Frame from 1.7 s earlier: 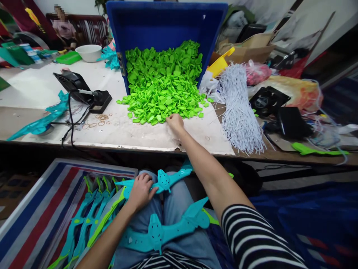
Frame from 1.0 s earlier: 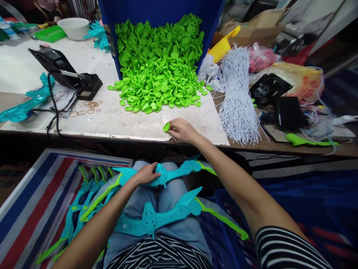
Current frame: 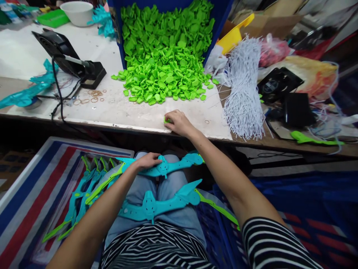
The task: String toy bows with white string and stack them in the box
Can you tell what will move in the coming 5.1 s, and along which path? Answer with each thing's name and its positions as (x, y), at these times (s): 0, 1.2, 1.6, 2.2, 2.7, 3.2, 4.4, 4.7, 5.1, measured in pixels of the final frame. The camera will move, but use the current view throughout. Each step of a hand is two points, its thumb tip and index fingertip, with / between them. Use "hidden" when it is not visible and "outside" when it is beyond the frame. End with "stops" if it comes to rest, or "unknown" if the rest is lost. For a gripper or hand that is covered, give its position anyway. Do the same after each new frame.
small green plastic cap: (167, 121) hidden hidden (163, 168) (163, 168) (163, 168) (163, 168) (163, 165) hidden
pile of green plastic caps: (163, 75) (163, 75) (163, 75) (163, 75) (167, 72) (157, 81) (156, 84) stops

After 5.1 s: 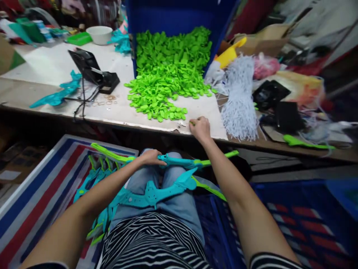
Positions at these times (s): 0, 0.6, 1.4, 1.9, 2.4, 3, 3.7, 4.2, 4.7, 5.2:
teal and green toy bow: (151, 195) (151, 195) (151, 195) (151, 195) (154, 195) (168, 191) (164, 195) (165, 191) stops
small green plastic cap: (193, 123) (167, 161) (167, 164) (165, 156) (163, 159) stops
small green plastic cap: hidden hidden hidden hidden (186, 113) (192, 126) (165, 194) (166, 193) (167, 187) hidden
left hand: (166, 166)/(160, 162) (169, 155)/(167, 157) (172, 162)/(165, 159) (161, 165)/(170, 160) (158, 198)/(159, 181) (170, 185)/(166, 189) (171, 182)/(165, 187) (170, 188)/(166, 188) (168, 200)/(171, 187) (165, 196)/(169, 187)
right hand: (190, 123)/(189, 122) (165, 166)/(163, 161) (165, 166)/(168, 149) (181, 125)/(177, 123) (184, 116)/(181, 112) (188, 128)/(187, 126) (165, 198)/(162, 194) (163, 195)/(166, 177) (182, 138)/(179, 138) (191, 122)/(191, 121)

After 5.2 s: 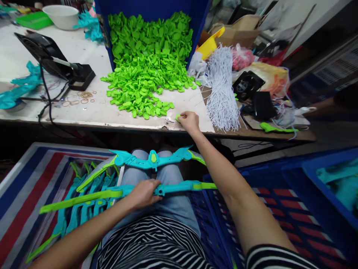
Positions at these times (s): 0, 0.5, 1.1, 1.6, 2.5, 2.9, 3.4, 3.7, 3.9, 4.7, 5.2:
teal and green toy bow: (158, 191) (154, 190) (153, 193) (152, 191) (148, 184) (151, 189) (151, 189) (151, 189) (151, 189) (149, 188) (148, 188)
small green plastic cap: (178, 117) (182, 124) (155, 194) (153, 196) (147, 181) (146, 183) (145, 186) stops
white string: hidden hidden hidden hidden hidden hidden (223, 154) (233, 172) (234, 173) (226, 178) (210, 216)
white string: hidden hidden hidden hidden hidden hidden (217, 152) (224, 166) (223, 166) (217, 165) (227, 165)
left hand: (159, 198)/(162, 187) (159, 189)/(153, 190) unknown
right hand: (179, 117)/(178, 116) (185, 123)/(181, 121) (157, 197)/(154, 193) (153, 198)/(152, 192) (197, 134)/(193, 133) (200, 113)/(202, 111) (215, 168)/(217, 168) (232, 211)/(233, 213) (232, 213)/(231, 214) (230, 210)/(226, 210) (230, 210)/(230, 213)

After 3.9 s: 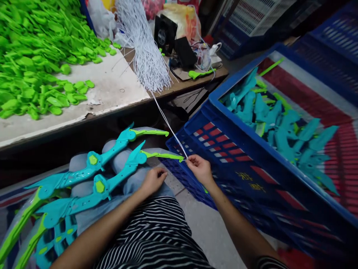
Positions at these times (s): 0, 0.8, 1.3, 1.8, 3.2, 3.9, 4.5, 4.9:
teal and green toy bow: (93, 161) (93, 161) (93, 161) (93, 161) (92, 163) (94, 161) (104, 154) (109, 154)
white string: (169, 129) (167, 136) (155, 179) (144, 184) (144, 184) (144, 184) (144, 184) hidden
white string: (168, 126) (164, 128) (171, 124) (172, 122) (168, 117) (100, 170) (85, 191) (58, 196)
left hand: (166, 173)/(168, 175) (184, 162)/(182, 165) (125, 203)/(116, 218) (96, 206)/(96, 196) (168, 141)/(168, 143) outside (25, 215)/(49, 208) outside
right hand: (185, 160)/(186, 161) (184, 159)/(183, 160) (183, 159)/(185, 161) (181, 154)/(183, 155) (166, 139)/(165, 140) (166, 140)/(169, 127) (74, 180)/(59, 174) (78, 170)/(68, 169)

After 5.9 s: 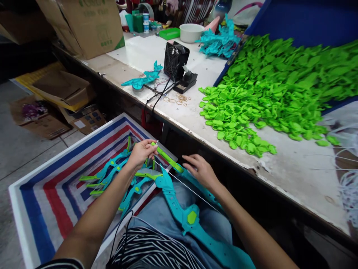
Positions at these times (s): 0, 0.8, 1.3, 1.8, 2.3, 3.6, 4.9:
teal and green toy bow: (208, 194) (201, 190) (221, 197) (230, 208) (234, 212) (207, 205) (207, 205)
teal and green toy bow: (191, 219) (191, 219) (191, 219) (191, 219) (191, 219) (193, 216) (199, 238)
white string: (193, 192) (180, 179) (252, 210) (248, 219) (259, 232) (155, 175) (155, 175)
left hand: (161, 145)/(157, 143) (159, 149)/(156, 149) (160, 138)/(160, 140) (170, 139)/(165, 141) (166, 142)/(163, 142) (140, 208)/(140, 204) (130, 180)/(130, 181)
right hand: (183, 164)/(179, 156) (159, 143)/(159, 146) (162, 145)/(160, 149) (169, 139)/(166, 142) (166, 142)/(161, 143) (138, 181)/(133, 172) (145, 196)/(142, 183)

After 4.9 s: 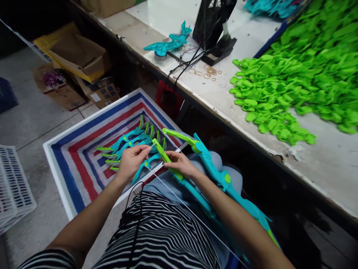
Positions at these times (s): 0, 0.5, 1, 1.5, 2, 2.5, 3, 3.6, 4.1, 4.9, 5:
teal and green toy bow: (207, 208) (205, 206) (202, 208) (202, 205) (195, 203) (199, 204) (201, 202) (199, 204) (202, 206) (203, 208) (203, 210)
white string: (190, 211) (189, 210) (188, 212) (185, 192) (187, 202) (194, 204) (196, 206) (189, 212) (195, 210) (204, 219) (205, 221)
left hand: (151, 148)/(151, 150) (154, 147)/(152, 146) (155, 147)/(152, 144) (162, 147)/(168, 149) (157, 131)/(156, 134) (166, 133)/(161, 137) (164, 139)/(163, 138) (162, 147)/(167, 151) (165, 138)/(169, 139) (172, 139)/(164, 140) (171, 138)/(163, 138)
right hand: (163, 166)/(159, 154) (162, 166)/(158, 154) (157, 143)/(153, 140) (195, 112)/(193, 118) (159, 139)/(157, 141) (164, 135)/(155, 129) (163, 136)/(159, 139) (165, 146)/(161, 148) (170, 143)/(168, 133) (170, 147)/(166, 150) (172, 141)/(169, 145)

